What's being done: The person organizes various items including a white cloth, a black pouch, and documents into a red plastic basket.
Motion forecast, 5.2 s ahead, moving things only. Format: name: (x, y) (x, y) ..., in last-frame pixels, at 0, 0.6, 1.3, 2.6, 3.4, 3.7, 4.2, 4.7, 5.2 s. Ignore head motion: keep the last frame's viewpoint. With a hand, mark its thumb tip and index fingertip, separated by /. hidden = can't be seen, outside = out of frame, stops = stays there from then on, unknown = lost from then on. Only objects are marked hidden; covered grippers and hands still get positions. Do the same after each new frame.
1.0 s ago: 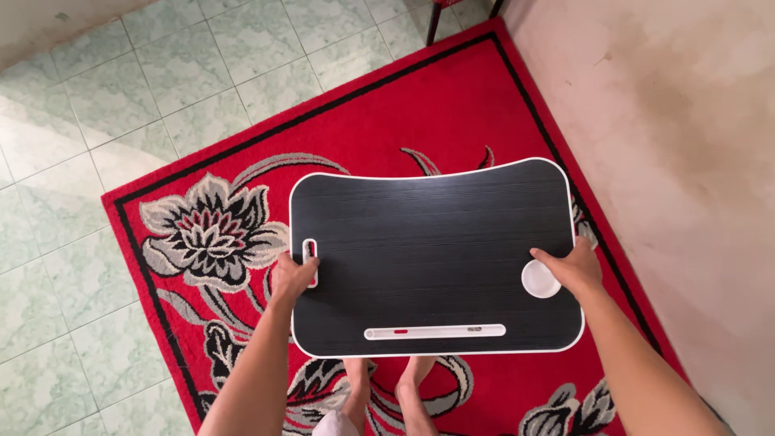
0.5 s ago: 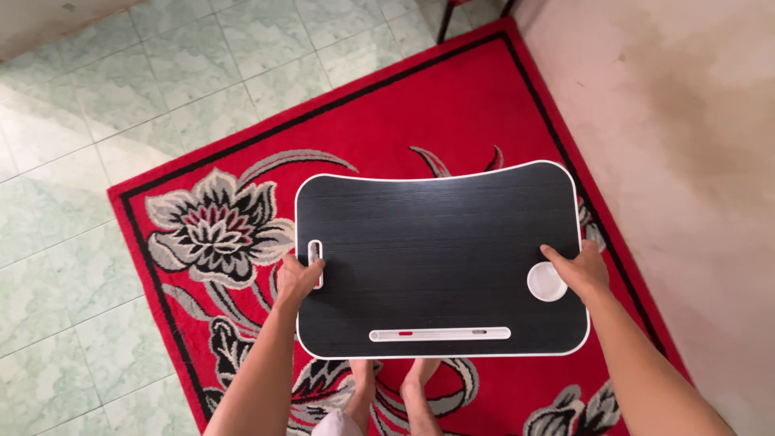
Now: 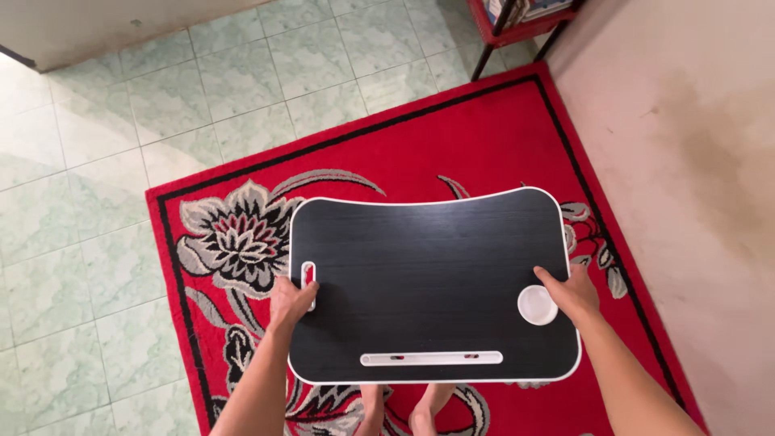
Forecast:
black lap desk with white trim: (431, 289) (406, 177) (329, 71) outside outside outside outside outside outside
left hand: (315, 283)/(289, 284) (283, 147)/(269, 157) (236, 7)/(218, 4) outside outside outside outside outside outside
right hand: (536, 272)/(564, 274) (531, 155)/(550, 169) (432, 97)/(438, 117) (358, 56)/(356, 69) (330, 66)/(332, 84) (336, 76)/(334, 98) (322, 62)/(323, 72) (331, 64)/(338, 93) outside

